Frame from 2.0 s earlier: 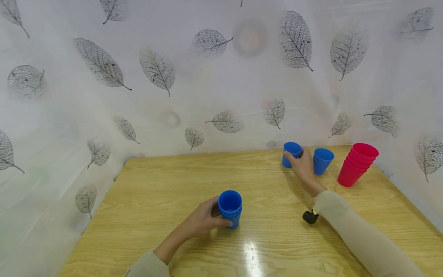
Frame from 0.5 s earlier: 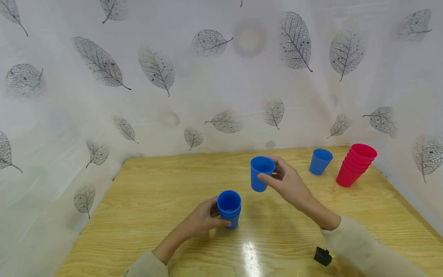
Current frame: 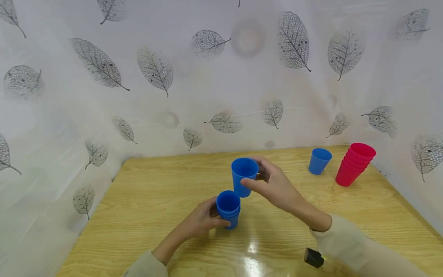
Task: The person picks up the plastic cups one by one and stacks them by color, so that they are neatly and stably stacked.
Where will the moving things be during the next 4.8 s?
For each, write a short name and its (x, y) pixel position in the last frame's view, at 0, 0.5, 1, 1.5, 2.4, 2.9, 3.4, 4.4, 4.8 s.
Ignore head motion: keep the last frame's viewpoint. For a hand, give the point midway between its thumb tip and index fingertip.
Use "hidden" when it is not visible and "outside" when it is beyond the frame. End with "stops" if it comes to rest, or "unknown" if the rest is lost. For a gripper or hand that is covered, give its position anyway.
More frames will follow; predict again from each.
blue plastic cup: (244, 176) (228, 186) (231, 189) (227, 200) stops
right hand: (243, 171) (227, 180) (228, 184) (234, 185) (276, 186) (299, 181) (318, 177) (322, 162) (323, 158)

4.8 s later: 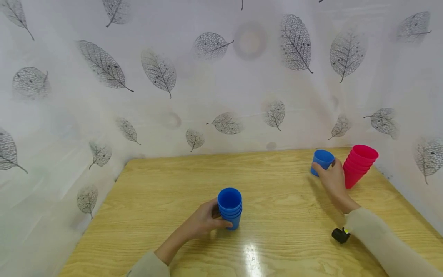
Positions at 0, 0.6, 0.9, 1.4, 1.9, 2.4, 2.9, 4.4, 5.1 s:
blue plastic cup: (322, 162) (321, 162) (318, 164) (311, 165) (298, 168) (282, 172) (264, 173) (230, 187) (231, 191)
right hand: (325, 159) (322, 156) (319, 157) (312, 159) (297, 163) (280, 167) (261, 167) (226, 181) (227, 186)

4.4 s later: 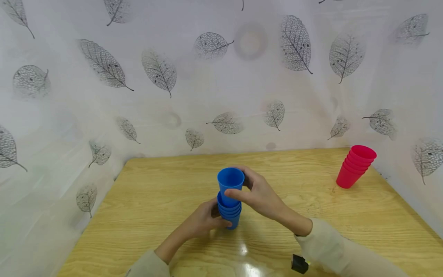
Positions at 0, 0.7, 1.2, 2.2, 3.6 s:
stack of blue plastic cups: (230, 215) (230, 216) (231, 217) (222, 212) (189, 191)
blue plastic cup: (230, 186) (231, 190) (229, 197) (219, 194) (184, 173)
left hand: (232, 209) (232, 209) (232, 211) (224, 209) (189, 186)
right hand: (226, 180) (227, 185) (235, 185) (271, 187) unknown

